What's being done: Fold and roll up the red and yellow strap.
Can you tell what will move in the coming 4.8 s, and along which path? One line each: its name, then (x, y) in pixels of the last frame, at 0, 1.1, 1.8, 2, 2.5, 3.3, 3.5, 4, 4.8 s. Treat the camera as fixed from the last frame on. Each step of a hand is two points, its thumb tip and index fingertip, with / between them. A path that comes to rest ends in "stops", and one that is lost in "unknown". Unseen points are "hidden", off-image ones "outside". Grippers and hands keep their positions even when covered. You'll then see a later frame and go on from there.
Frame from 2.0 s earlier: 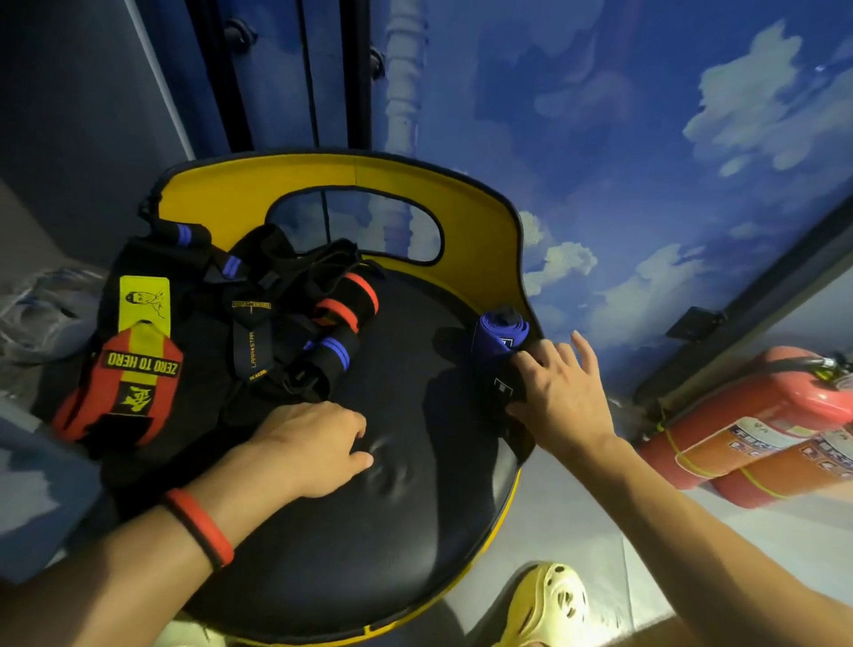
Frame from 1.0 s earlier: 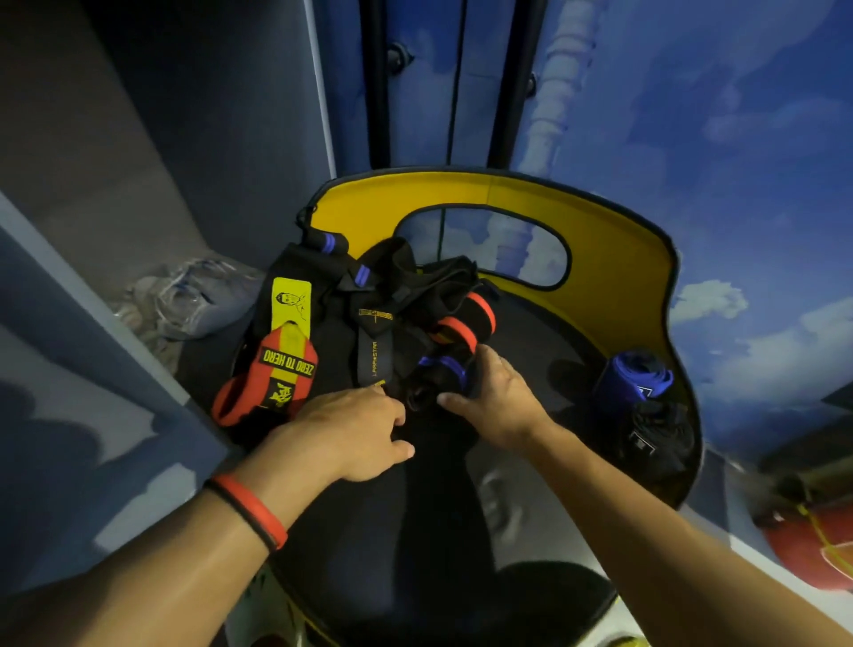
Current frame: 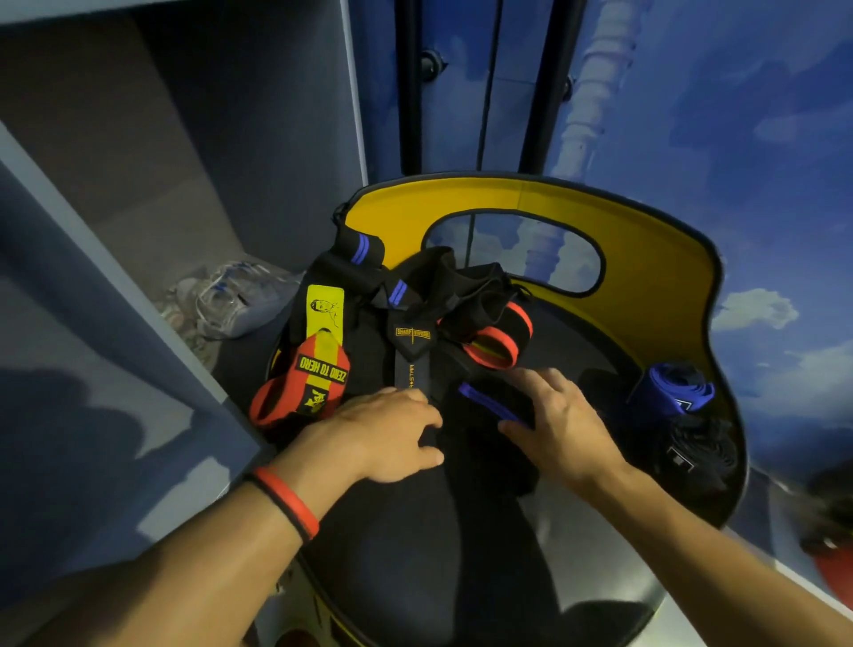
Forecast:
red and yellow strap: (311, 374) (400, 374) (494, 396) (500, 387) (639, 436) (622, 468) (628, 480) (616, 504) (617, 488)
black wrist wrap with blue stripes: (490, 414) hidden (466, 385) (466, 385) (466, 385) (466, 385) (466, 385) (466, 385) (464, 413)
left hand: (446, 450)/(445, 415) (393, 385)/(406, 331) (426, 418)/(414, 423) (473, 382)/(463, 398) (582, 492)/(585, 490) (488, 457)/(496, 432) (462, 466)/(465, 451) (470, 471)/(471, 449) (466, 408)/(480, 379)
right hand: (500, 424)/(507, 375) (415, 370)/(413, 363) (591, 328)/(586, 331) (598, 315)/(566, 323) (618, 344)/(621, 323) (568, 376)/(590, 332) (550, 372)/(565, 359) (552, 427)/(560, 392) (491, 370)/(511, 330)

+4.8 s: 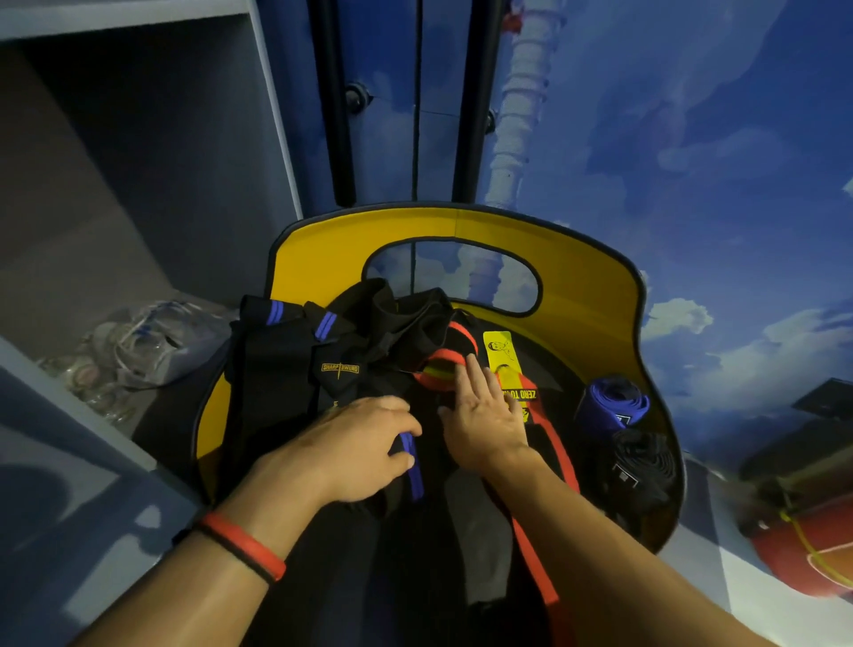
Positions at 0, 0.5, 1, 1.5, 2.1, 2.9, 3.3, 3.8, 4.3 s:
red and yellow strap: (549, 447) (549, 447) (549, 447) (549, 447) (549, 447) (549, 447) (549, 447) (552, 551) (525, 540)
red and yellow strap: (446, 355) (450, 354) (493, 362) (476, 423) (497, 419) (538, 510) (489, 502) (462, 485) (460, 487)
black wrist wrap with blue stripes: (403, 474) (432, 482) stops
left hand: (415, 450)/(428, 416) (414, 392)/(431, 335) (421, 398)/(426, 369) (438, 339)/(449, 369) (452, 347)/(464, 354) (463, 525)/(468, 543) (464, 428)/(456, 397) (435, 396)/(429, 375) (440, 407)/(435, 387)
right hand: (440, 403)/(457, 358) (458, 416)/(466, 344) (519, 392)/(542, 304) (492, 394)/(482, 413) (477, 391)/(472, 386) (535, 367)/(534, 362) (492, 363)/(481, 381) (500, 512)/(494, 451) (516, 469)/(512, 417)

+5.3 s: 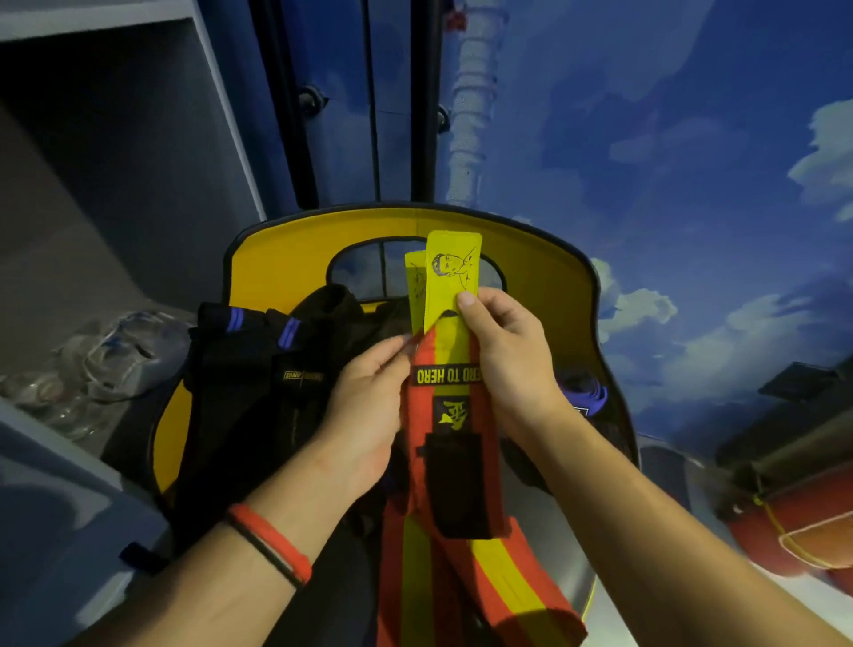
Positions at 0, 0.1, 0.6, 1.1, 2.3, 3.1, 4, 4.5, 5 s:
red and yellow strap: (456, 460) (452, 455) (454, 464) (412, 435) (474, 537) (535, 572) (505, 526) (462, 456) (465, 474)
red and yellow strap: (411, 547) (411, 543) (407, 546) (424, 555) (439, 412) (464, 455) (452, 466) (457, 447) (457, 468)
left hand: (415, 348)/(431, 332) (410, 350)/(428, 336) (436, 368)/(445, 336) (366, 324)/(378, 301) (415, 332)/(417, 315) (442, 374)/(447, 358) (450, 398)/(461, 386) (457, 402)/(476, 385) (480, 425)/(478, 388)
right hand: (461, 296)/(447, 306) (461, 298)/(448, 305) (451, 299)/(457, 275) (415, 357)/(404, 369) (469, 314)/(448, 319) (477, 378)/(465, 399) (470, 432)/(466, 388) (438, 523)/(438, 462) (482, 514)/(454, 491)

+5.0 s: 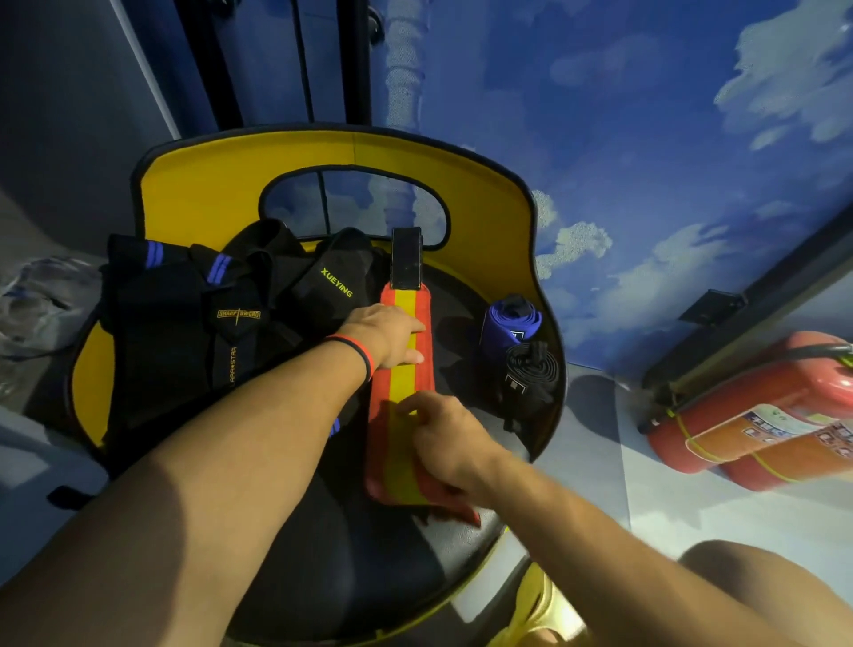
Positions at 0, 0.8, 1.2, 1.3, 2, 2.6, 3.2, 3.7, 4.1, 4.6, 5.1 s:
red and yellow strap: (404, 394) (400, 398) (406, 397) (407, 396) (412, 390) (410, 406) (409, 424) (410, 425) (413, 438) stops
red and yellow strap: (401, 394) (400, 391) (405, 390) (406, 390) (410, 384) (410, 400) (409, 424) (410, 425) (413, 438) stops
left hand: (424, 354)/(422, 321) (422, 354)/(422, 319) (424, 353)/(421, 320) (424, 354)/(421, 321) (426, 351)/(420, 318) (420, 352)/(417, 321) (427, 371)/(423, 338) (393, 431)/(421, 405) (408, 536)/(402, 528) (412, 606)/(405, 584) (398, 582)/(389, 585)
right hand: (422, 429)/(396, 413) (344, 452)/(378, 409) (363, 466)/(381, 413) (365, 465)/(383, 412) (384, 429)/(406, 391) (377, 489)/(393, 421) (403, 520)/(394, 461) (418, 603)/(396, 548) (422, 610)/(404, 576) (428, 602)/(432, 591) (435, 615)/(428, 590)

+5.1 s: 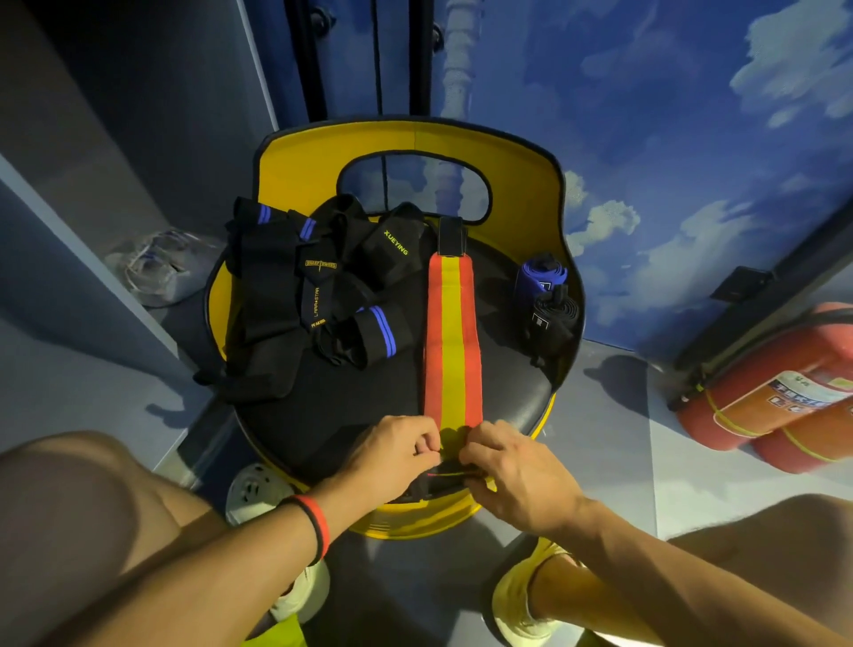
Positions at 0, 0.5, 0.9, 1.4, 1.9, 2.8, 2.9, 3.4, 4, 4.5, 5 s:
left hand: (438, 456)/(432, 454) (440, 456)/(437, 459) (439, 488)/(442, 465) (443, 457)/(442, 444) (435, 448)/(429, 449) (440, 447)/(440, 438) (439, 442)/(437, 434) (439, 432)/(438, 431) (439, 434)/(434, 420) (440, 408)/(431, 408) (444, 441)/(439, 431)
right hand: (466, 479)/(462, 464) (460, 481)/(459, 470) (459, 482)/(455, 467) (454, 470)/(456, 461) (461, 445)/(464, 454) (465, 448)/(465, 451) (466, 448)/(462, 443) (476, 443)/(471, 443) (469, 436)/(464, 421) (468, 426)/(466, 416) (466, 431)/(465, 427)

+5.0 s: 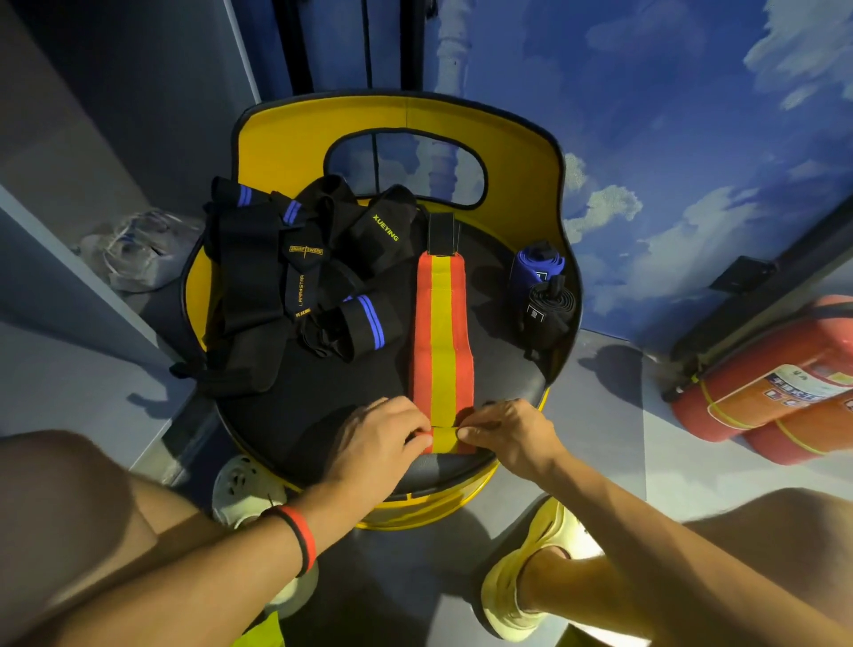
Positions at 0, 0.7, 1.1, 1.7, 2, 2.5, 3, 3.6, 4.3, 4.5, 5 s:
left hand: (432, 439)/(427, 428) (427, 425)/(421, 396) (420, 419)/(412, 406) (422, 410)/(421, 401) (427, 425)/(422, 397) (426, 396)/(416, 393) (419, 381)/(419, 376) (424, 413)/(418, 385) (430, 410)/(424, 400) (426, 434)/(419, 398) (430, 395)/(408, 417)
right hand: (456, 427)/(455, 423) (469, 423)/(465, 404) (460, 434)/(462, 422) (459, 435)/(456, 400) (458, 427)/(452, 402) (458, 437)/(451, 395) (452, 411)/(448, 380) (454, 404)/(445, 382) (451, 428)/(446, 384) (450, 424)/(448, 396) (444, 424)/(447, 381)

